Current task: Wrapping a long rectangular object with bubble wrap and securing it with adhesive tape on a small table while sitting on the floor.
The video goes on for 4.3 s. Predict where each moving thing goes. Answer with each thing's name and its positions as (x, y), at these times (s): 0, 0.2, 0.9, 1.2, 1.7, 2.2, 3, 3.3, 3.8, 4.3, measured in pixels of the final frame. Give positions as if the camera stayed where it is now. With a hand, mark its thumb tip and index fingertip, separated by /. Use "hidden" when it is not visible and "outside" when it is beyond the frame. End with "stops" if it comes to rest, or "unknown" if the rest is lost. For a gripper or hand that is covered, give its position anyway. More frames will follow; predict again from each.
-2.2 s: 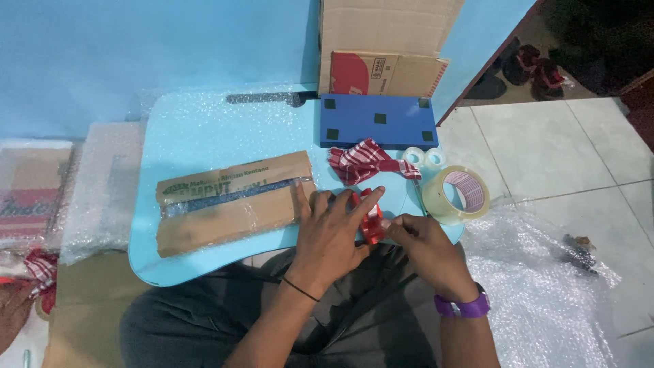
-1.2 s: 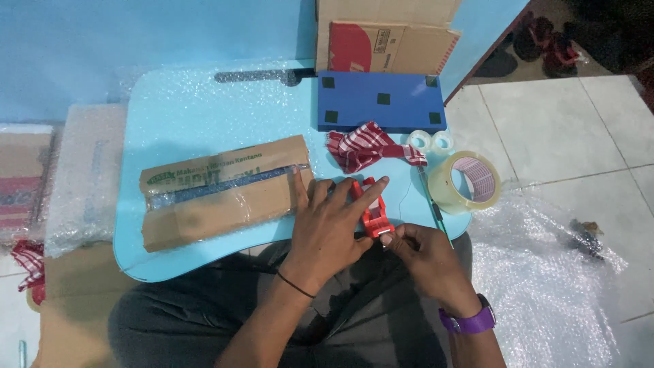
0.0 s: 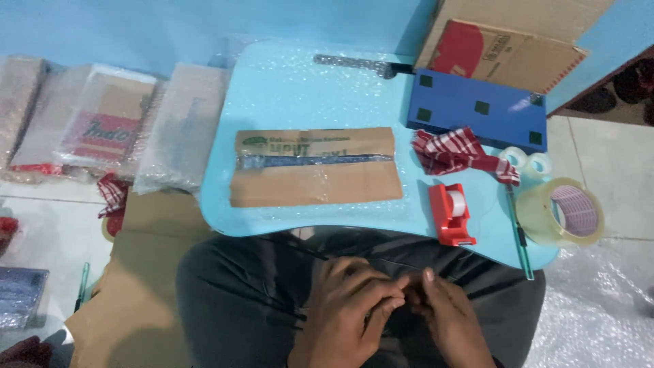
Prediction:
short clear tape strip: (401, 287) (388, 276) (371, 284) (373, 284) (396, 282) (394, 259) (315, 180) (315, 178) (315, 175) hidden
left hand: (396, 304)/(397, 298) (381, 300)/(384, 294) (360, 305)/(367, 282) (367, 304)/(355, 258) (324, 247)/(323, 220) (305, 198)/(306, 191) (302, 178)/(305, 176) stops
right hand: (429, 273)/(402, 292) (414, 284)/(400, 260) (375, 299)/(379, 295) (379, 301)/(383, 298) (403, 291)/(415, 276) (399, 267)/(399, 259) (326, 189)/(323, 181) (328, 188)/(324, 182) (327, 183)/(323, 175) (322, 179)/(322, 168)

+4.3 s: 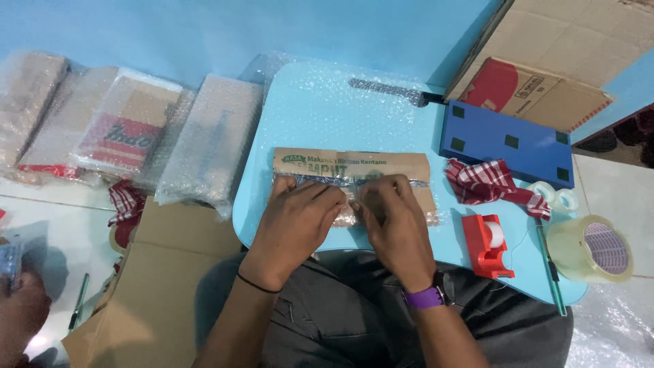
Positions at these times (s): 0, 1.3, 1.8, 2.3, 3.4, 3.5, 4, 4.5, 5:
long cardboard-covered package: (352, 187) (359, 224) (362, 259) (371, 291) (335, 215) (334, 212) (333, 211) (336, 201) (345, 203)
clear bubble wrap sheet: (350, 137) (358, 161) (360, 197) (355, 214) (319, 170) (317, 168) (315, 165) (326, 153) (339, 171)
left hand: (341, 204)/(343, 202) (327, 332)/(325, 330) (301, 349)/(306, 330) (317, 163)/(330, 150) (316, 94)/(302, 101) (318, 94)/(303, 99) (318, 85)/(310, 97) (326, 70)/(319, 72) (362, 107)/(359, 101)
right hand: (359, 207)/(360, 196) (362, 277)/(351, 245) (362, 306)/(352, 267) (403, 321)/(395, 288) (357, 192)/(337, 175) (352, 189)/(332, 170) (341, 179)/(335, 179) (328, 257)/(317, 202) (335, 248)/(329, 200)

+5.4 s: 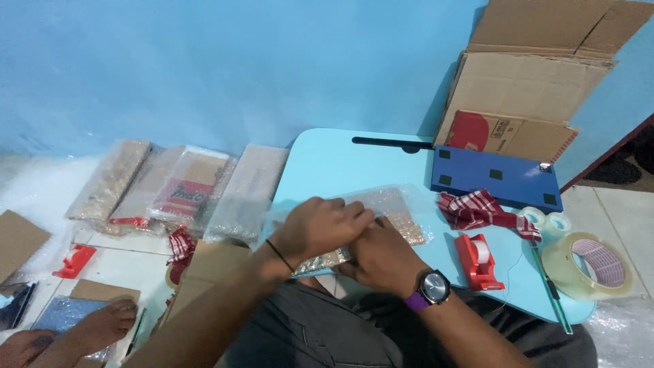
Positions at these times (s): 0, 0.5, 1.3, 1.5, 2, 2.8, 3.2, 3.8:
long cardboard-covered package: (349, 231) (353, 242) (346, 241) (345, 239) (333, 241) (362, 243) stops
clear bubble wrap sheet: (349, 220) (353, 236) (346, 239) (345, 237) (333, 241) (362, 243) stops
left hand: (359, 219)/(355, 215) (357, 241)/(361, 234) (362, 276)/(363, 246) (358, 275)/(358, 250) (352, 274)/(347, 241) (359, 244)/(369, 219) (373, 238)/(376, 212) (381, 246)/(379, 209)
right hand: (342, 265)/(344, 241) (352, 281)/(357, 249) (377, 271)/(383, 234) (365, 273)/(354, 235) (373, 259)/(376, 232) (380, 237)/(394, 212) (382, 228)/(394, 208) (383, 270)/(388, 235)

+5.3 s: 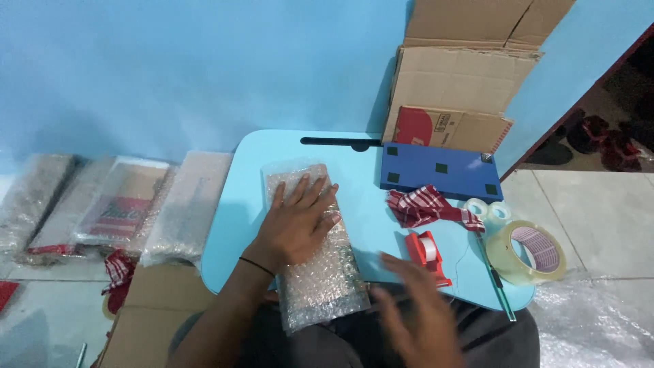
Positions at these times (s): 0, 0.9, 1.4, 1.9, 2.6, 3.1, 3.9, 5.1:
red tape dispenser: (427, 257) (395, 244) (397, 251) (396, 256) (401, 254) (399, 250) (398, 254) (408, 240)
short clear tape strip: hidden hidden hidden (418, 258) (426, 267) (423, 265) (427, 268) (345, 231)
left hand: (332, 220)/(332, 187) (384, 269)/(396, 213) (388, 261)/(395, 242) (384, 261)/(395, 241) (386, 260)/(397, 237) (385, 257)/(396, 235) (384, 257)/(395, 236) (305, 239)/(307, 208)
right hand: (379, 297)/(385, 265) (399, 275)/(412, 246) (415, 247)/(415, 266) (426, 257)/(428, 277) (431, 265)/(434, 284) (428, 267)/(428, 280) (435, 270)/(431, 278) (348, 237)/(358, 203)

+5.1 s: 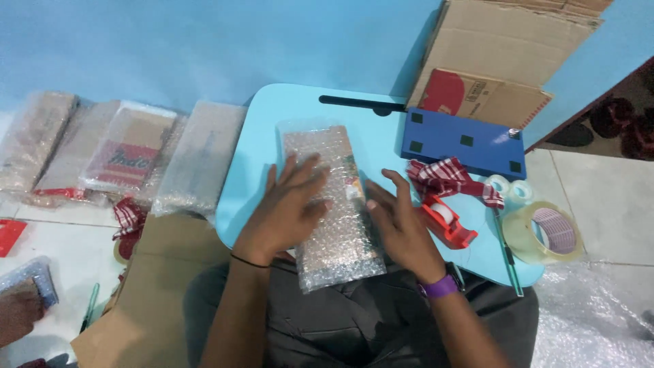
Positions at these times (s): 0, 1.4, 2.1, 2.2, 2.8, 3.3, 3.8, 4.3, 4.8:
short clear tape strip: (369, 201) (359, 196) (359, 193) (361, 195) (363, 197) (357, 183) (386, 159) (351, 168) (348, 175)
left hand: (325, 206)/(328, 174) (357, 203)/(355, 194) (359, 201)/(361, 175) (361, 204)/(361, 179) (360, 200)/(358, 199) (346, 183)/(350, 191) (324, 187)/(323, 156) (335, 206)/(327, 172) (334, 206)/(326, 172)
right hand: (373, 208)/(386, 173) (399, 191)/(358, 207) (392, 194)/(360, 208) (391, 194)/(360, 210) (402, 188)/(366, 199) (372, 197)/(362, 183) (399, 164)/(387, 169) (359, 168)/(354, 185) (355, 178)/(352, 188)

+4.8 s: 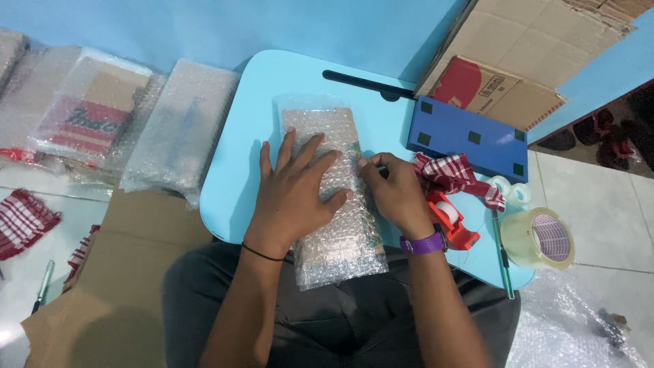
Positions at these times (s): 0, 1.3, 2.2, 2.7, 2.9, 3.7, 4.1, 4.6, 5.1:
long cardboard-covered package: (331, 191) (327, 193) (320, 200) (335, 223) (370, 224) (367, 235) (355, 224) (357, 212) (358, 211)
clear bubble wrap sheet: (331, 191) (327, 193) (320, 200) (335, 223) (370, 224) (367, 235) (355, 224) (357, 212) (358, 211)
left hand: (344, 194)/(336, 157) (343, 193)/(346, 173) (277, 255)/(287, 188) (302, 269)/(323, 242) (337, 236)/(335, 202) (347, 143)/(340, 165) (334, 154)/(329, 177) (329, 153)/(328, 172) (335, 183)/(334, 163)
right hand: (368, 166)/(361, 176) (363, 169)/(364, 174) (387, 209)/(378, 194) (385, 258)/(383, 225) (400, 226)/(416, 187) (386, 157)/(379, 172) (381, 163)/(378, 180) (378, 167)/(383, 201) (390, 169)/(366, 149)

